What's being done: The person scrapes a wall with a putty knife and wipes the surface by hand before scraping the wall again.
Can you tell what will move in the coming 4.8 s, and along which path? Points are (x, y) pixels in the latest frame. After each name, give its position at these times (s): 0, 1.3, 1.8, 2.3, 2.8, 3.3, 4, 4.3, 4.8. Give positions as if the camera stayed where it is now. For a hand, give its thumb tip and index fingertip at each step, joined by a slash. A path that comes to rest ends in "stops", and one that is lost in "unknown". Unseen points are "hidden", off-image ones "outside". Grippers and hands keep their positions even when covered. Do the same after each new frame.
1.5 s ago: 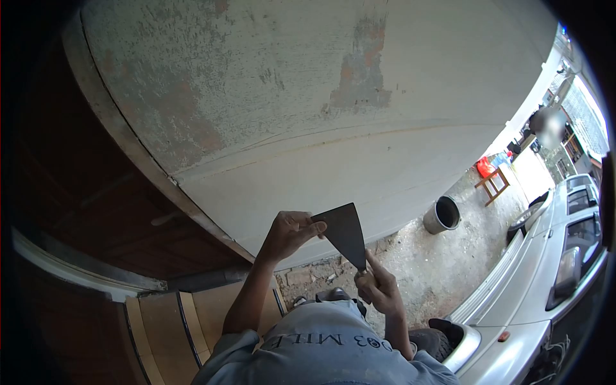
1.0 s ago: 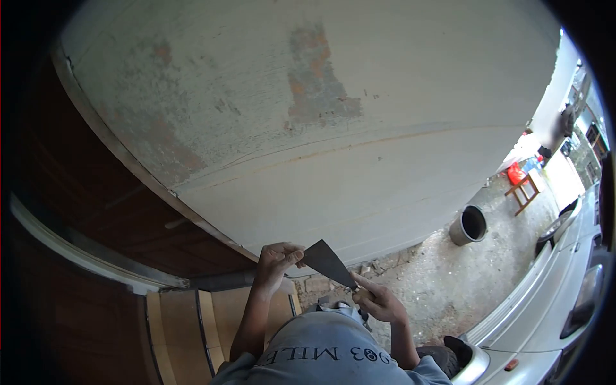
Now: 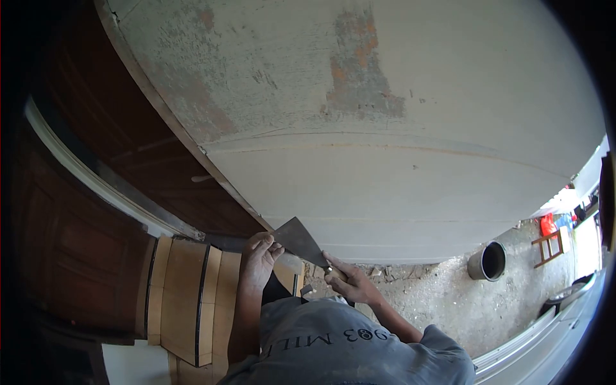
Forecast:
metal putty knife: (302, 244) (358, 153) (358, 150) (358, 151) (358, 149) (364, 157) (357, 150) stops
left hand: (267, 237)/(268, 236) (334, 154)/(341, 148) (340, 160)/(342, 145) stops
right hand: (327, 279)/(324, 253) (354, 203)/(368, 179) (354, 201)/(370, 179) (351, 200)/(370, 179) (348, 201)/(369, 179) (348, 202)/(370, 182) (346, 200)/(350, 180) (349, 199)/(349, 181) (351, 198)/(350, 179)

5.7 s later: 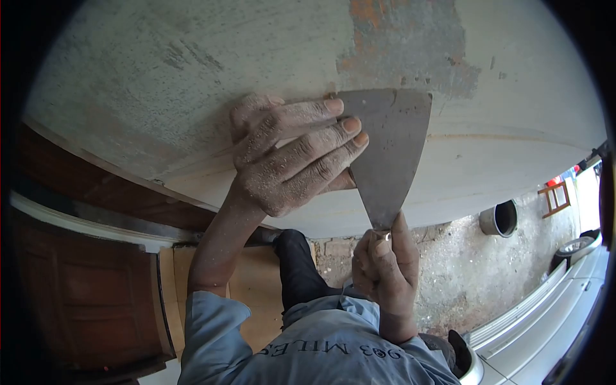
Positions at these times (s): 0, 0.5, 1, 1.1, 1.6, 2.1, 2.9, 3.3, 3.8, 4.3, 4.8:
metal putty knife: (385, 155) (387, 152) (393, 140) (394, 150) (398, 142) (398, 145) (400, 155) (398, 165) (396, 164) (397, 134) (392, 138)
left hand: (356, 176)/(358, 151) (359, 173)/(361, 154) (360, 172)/(367, 133) (359, 180)/(369, 142) (370, 171)/(374, 140) (372, 174)/(373, 141) (370, 169)/(375, 143) (370, 180)/(377, 149) (371, 175)/(375, 146) (362, 156)/(367, 128) (366, 167)/(363, 134)
right hand: (380, 244)/(374, 200) (382, 243)/(375, 200) (388, 231)/(380, 187) (383, 241)/(380, 196) (387, 239)/(377, 198) (393, 236)/(383, 193) (392, 236)/(382, 199) (389, 241)/(380, 206) (386, 241)/(380, 206) (385, 227)/(378, 189) (385, 230)/(377, 188)

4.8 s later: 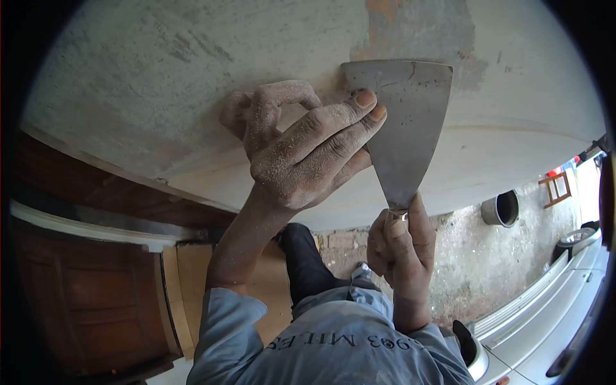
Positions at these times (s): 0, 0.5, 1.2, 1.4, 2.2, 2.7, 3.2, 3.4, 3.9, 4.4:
metal putty knife: (401, 130) (397, 138) (399, 152) (396, 157) (399, 147) (407, 144) (400, 146) (400, 136) (395, 139) (391, 143)
left hand: (376, 159)/(374, 126) (370, 169)/(369, 134) (365, 160)/(375, 136) (367, 168)/(375, 141) (367, 148)/(367, 124) (363, 128)/(380, 122) (371, 138)/(377, 132) (367, 134)/(372, 128) (359, 135)/(368, 129) (359, 140)/(362, 133)
right hand: (396, 221)/(386, 180) (392, 233)/(390, 185) (390, 235)/(380, 196) (391, 234)/(380, 198) (387, 231)/(382, 186) (395, 237)/(386, 193) (387, 239)/(381, 195) (385, 232)/(378, 189) (379, 230)/(375, 186) (377, 236)/(373, 191)

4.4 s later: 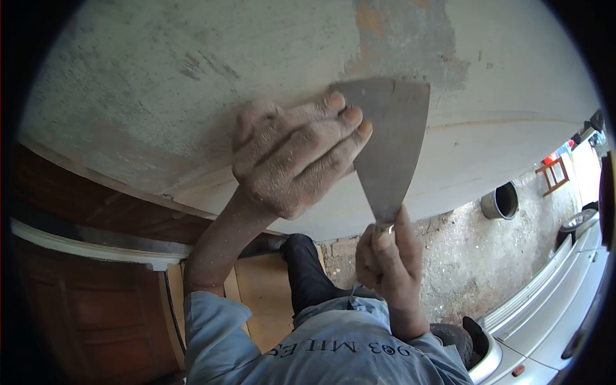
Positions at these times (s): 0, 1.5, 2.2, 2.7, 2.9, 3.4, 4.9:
metal putty knife: (387, 146) (387, 144) (382, 144) (379, 150) (378, 160) stops
left hand: (357, 145)/(359, 139) (361, 147)/(367, 143) (347, 147)/(355, 138) (339, 148)/(353, 140) (347, 158)/(353, 148) (343, 155)/(355, 153) (356, 156)/(361, 154)
right hand: (380, 234)/(373, 194) (384, 231)/(375, 194) (380, 226)/(367, 197) (375, 231)/(366, 199) (377, 238)/(366, 203) (373, 240)/(363, 208) (381, 234)/(368, 203)

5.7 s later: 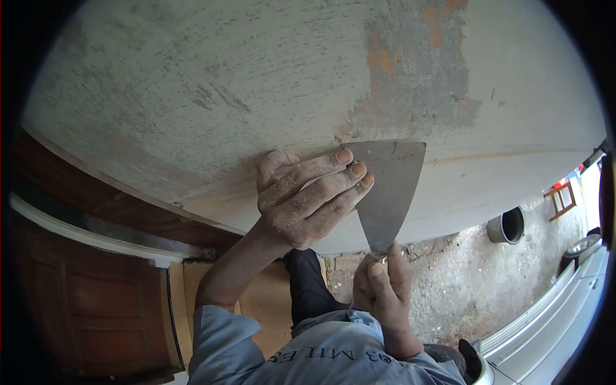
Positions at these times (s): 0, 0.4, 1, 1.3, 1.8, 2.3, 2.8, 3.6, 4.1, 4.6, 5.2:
metal putty knife: (384, 194) (394, 186) (393, 185) (392, 188) (393, 185) (391, 188) (389, 190) (389, 185) (398, 183) (403, 183) (404, 166)
left hand: (355, 186)/(366, 185) (360, 187)/(370, 184) (361, 182)/(371, 178) (368, 180)/(373, 177) (362, 177)/(370, 179) (353, 178)/(367, 178) (354, 179)/(364, 179) (355, 173)/(365, 167) (367, 172)/(377, 166) (373, 173)/(381, 168) (371, 156)/(380, 153)
right hand: (377, 263)/(371, 230) (383, 264)/(379, 224) (384, 263)/(376, 228) (386, 258)/(371, 231) (382, 263)/(375, 227) (380, 271)/(374, 231) (381, 270)/(376, 230) (381, 261)/(372, 229) (389, 264)/(382, 227) (391, 266)/(386, 226) (390, 256)/(385, 216)

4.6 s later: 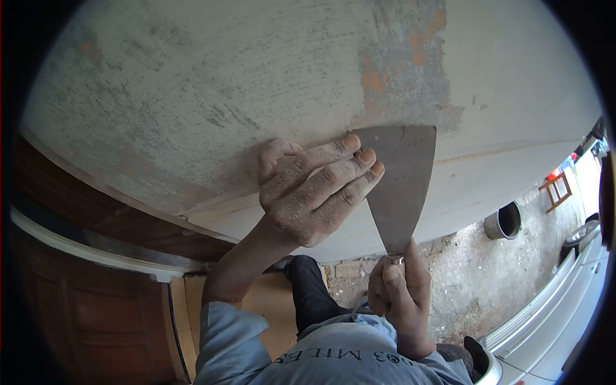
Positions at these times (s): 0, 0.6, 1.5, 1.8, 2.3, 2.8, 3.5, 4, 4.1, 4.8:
metal putty knife: (397, 187) (396, 171) (401, 181) (405, 177) (402, 178) (408, 177) (412, 166) (415, 167) (414, 169) (402, 178)
left hand: (369, 179)/(376, 175) (367, 165)/(374, 161) (368, 165)/(378, 161) (373, 166)/(381, 164) (377, 168)/(380, 165) (366, 166)/(384, 159) (385, 161)/(388, 158) (375, 158)/(390, 154) (375, 154)/(390, 149) (362, 159)/(381, 158)
right hand: (391, 264)/(384, 227) (389, 254)/(382, 219) (395, 262)/(387, 224) (399, 260)/(396, 218) (395, 253)/(387, 219) (403, 263)/(398, 223) (404, 255)/(395, 217) (404, 255)/(398, 217) (406, 251)/(399, 214) (398, 260)/(391, 225)

